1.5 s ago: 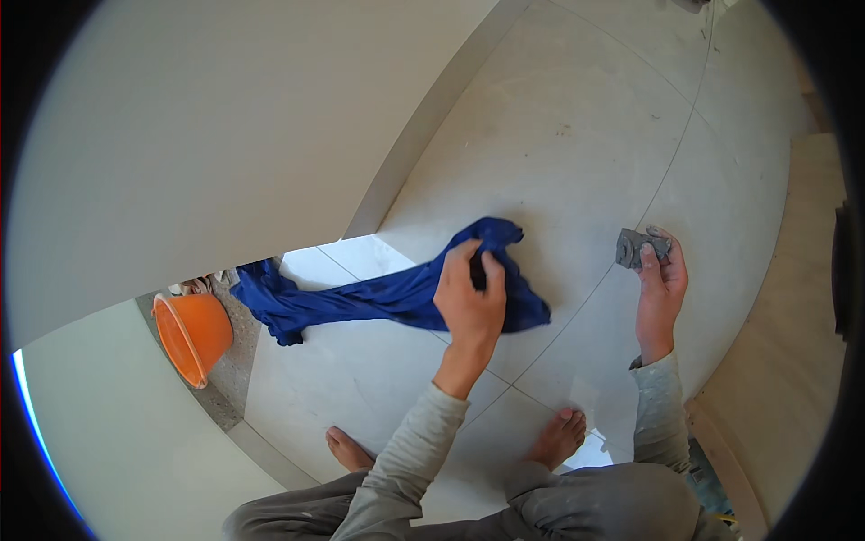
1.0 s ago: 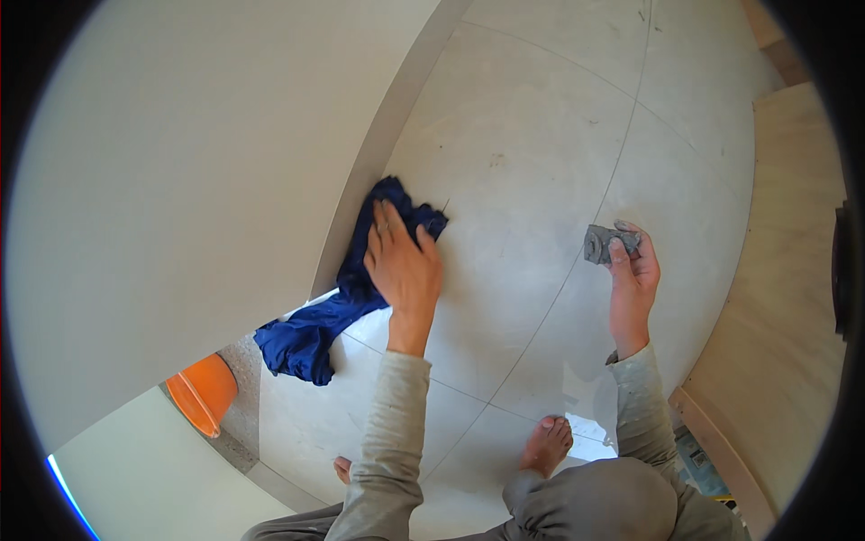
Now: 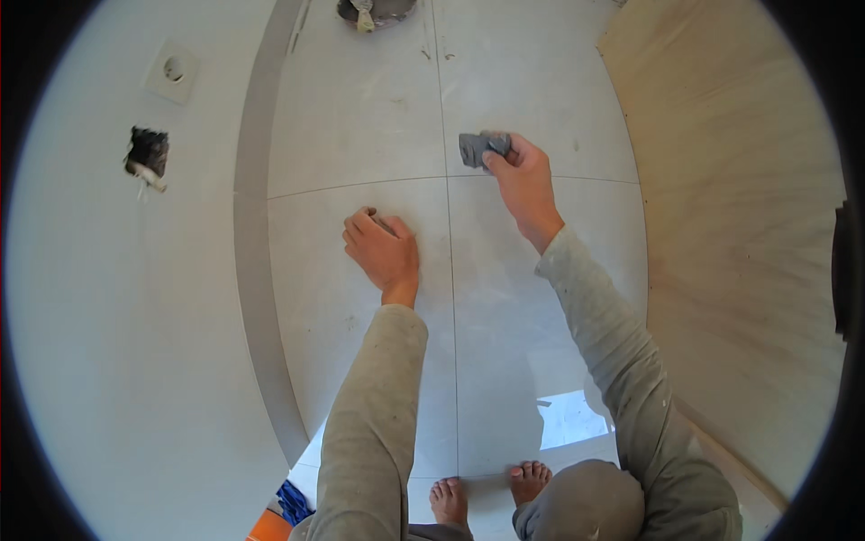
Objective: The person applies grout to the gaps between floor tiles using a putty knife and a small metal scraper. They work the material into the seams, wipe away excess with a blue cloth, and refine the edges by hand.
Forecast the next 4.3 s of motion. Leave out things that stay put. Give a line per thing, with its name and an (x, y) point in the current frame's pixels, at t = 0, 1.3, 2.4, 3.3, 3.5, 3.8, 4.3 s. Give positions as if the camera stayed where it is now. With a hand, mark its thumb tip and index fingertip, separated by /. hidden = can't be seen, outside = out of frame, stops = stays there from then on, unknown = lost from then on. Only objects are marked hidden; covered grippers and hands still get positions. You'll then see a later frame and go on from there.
small gray grout scraper: (482, 149) (459, 45) (483, 177) (619, 279) (609, 273) (612, 283) (603, 273)
putty knife: (362, 8) (362, 8) (362, 8) (362, 8) (362, 8) (362, 8) outside
left hand: (383, 218)/(371, 211) (400, 244)/(388, 239) (395, 241)/(381, 240) (389, 252)/(382, 234) (459, 235)/(468, 211) (436, 101)/(435, 82) (380, 11)/(364, 17)
right hand: (488, 153)/(483, 137) (473, 53)/(457, 46) (497, 218)/(477, 190) (622, 286)/(630, 272) (612, 281)/(619, 267) (614, 289)/(618, 276) (603, 278)/(605, 264)

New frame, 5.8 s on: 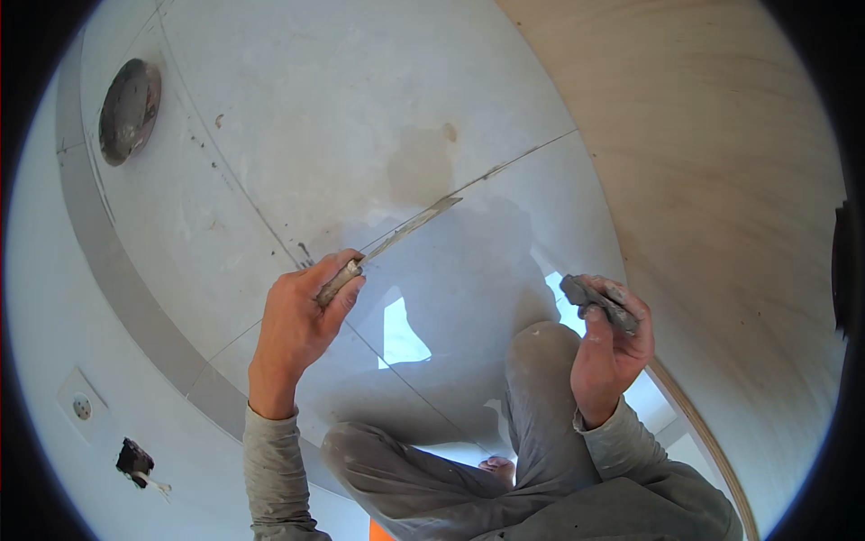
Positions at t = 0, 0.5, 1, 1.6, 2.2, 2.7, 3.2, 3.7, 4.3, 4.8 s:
small gray grout scraper: (596, 302) (593, 297) (607, 257) (531, 161) (472, 195) (552, 131) (413, 220) (436, 227) (382, 273) (360, 251)
putty knife: (378, 248) (266, 335) (220, 350) (224, 327) (241, 292) (244, 287) (241, 289) (238, 290) (237, 290) (240, 283)
left hand: (358, 283)/(355, 261) (256, 368)/(251, 348) (260, 364)/(248, 353) (257, 332)/(240, 328) (272, 315)/(257, 312) stops
right hand: (592, 314)/(605, 289) (592, 311)/(607, 279) (610, 266)/(619, 239) (540, 197)/(523, 164) (491, 228)/(469, 203) (560, 153)/(555, 125) (433, 246)/(411, 217) (476, 242)/(439, 218) (417, 291)/(380, 272) (388, 289)/(348, 271)

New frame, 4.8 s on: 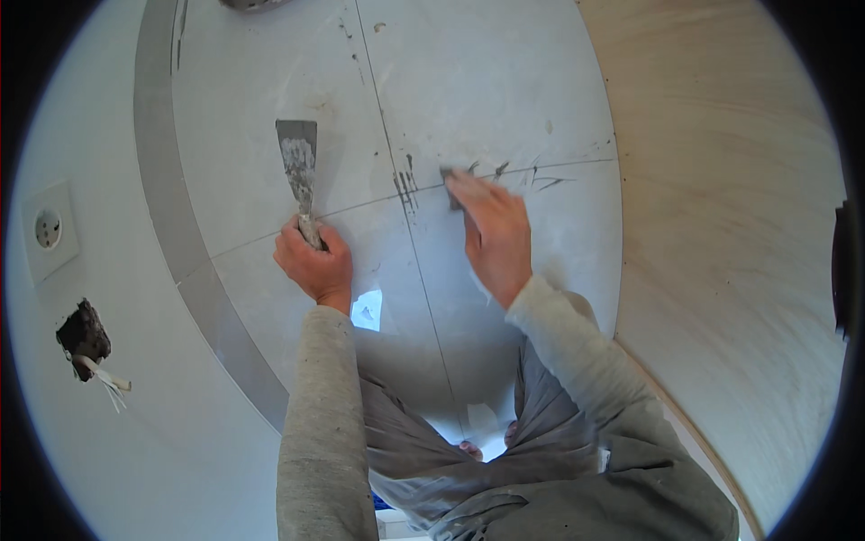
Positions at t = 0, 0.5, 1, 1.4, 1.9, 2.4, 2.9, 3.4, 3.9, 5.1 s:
small gray grout scraper: (453, 185) (383, 205) (546, 172) (399, 198) (424, 188) (445, 189) (567, 166) (550, 166) (505, 179) (535, 163)
right hand: (459, 227)/(437, 197) (396, 231)/(383, 205) (547, 184)/(553, 166) (410, 220)/(406, 192) (444, 221)/(430, 211) (473, 207)/(457, 205) (562, 176)/(560, 155) (547, 190)/(540, 162) (511, 197)/(509, 173) (530, 187)/(519, 159)

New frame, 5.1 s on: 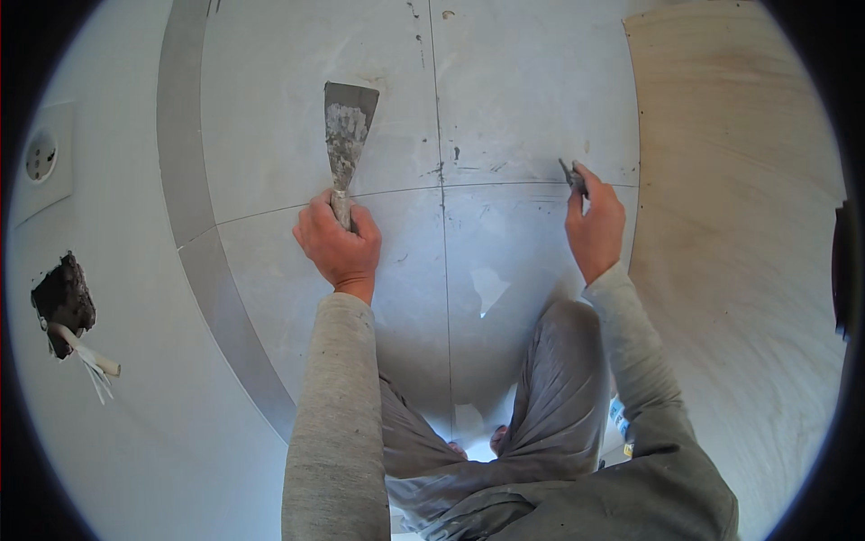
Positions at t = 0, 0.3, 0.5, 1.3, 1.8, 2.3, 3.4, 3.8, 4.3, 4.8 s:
small gray grout scraper: (573, 177) (411, 189) (449, 29) (436, 224) (439, 199) (470, 186) (500, 213) (561, 150) (523, 149) (545, 163)
putty knife: (345, 156) (334, 160) (349, 155) (346, 156) (349, 155) (353, 150) outside (405, 118) (431, 131) (389, 161)
round shallow grout bowl: hidden hidden hidden hidden hidden hidden outside (517, 106) (537, 118) (549, 122)
left hand: (352, 203)/(336, 191) (347, 203)/(330, 192) (357, 204)/(339, 193) (353, 205)/(336, 193) (355, 203)/(337, 192) (358, 201)/(338, 189) outside (467, 142)/(448, 145) (494, 157)/(476, 163) (434, 193)/(421, 198)
right hand: (564, 200)/(559, 171) (434, 193)/(421, 166) (472, 48)/(451, 33) (461, 244)/(435, 222) (466, 216)/(443, 193) (484, 198)/(470, 175) (514, 222)/(505, 198) (560, 161)/(558, 135) (531, 153)/(523, 135) (552, 165)/(538, 146)

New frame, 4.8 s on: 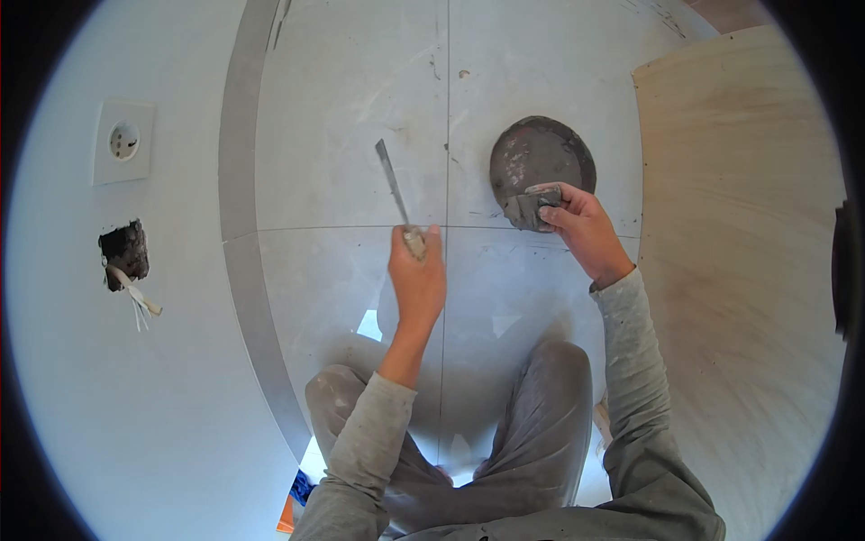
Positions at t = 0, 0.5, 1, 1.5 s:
small gray grout scraper: (531, 208) (386, 194) (439, 219) (494, 239)
putty knife: (397, 200) (319, 290) (304, 280) (289, 238)
left hand: (432, 231)/(423, 235) (347, 306)/(322, 301) (338, 286)/(340, 285) (327, 226)/(340, 234)
right hand: (538, 211)/(526, 193) (402, 196)/(384, 183) (448, 217)/(437, 201) (503, 240)/(494, 222)

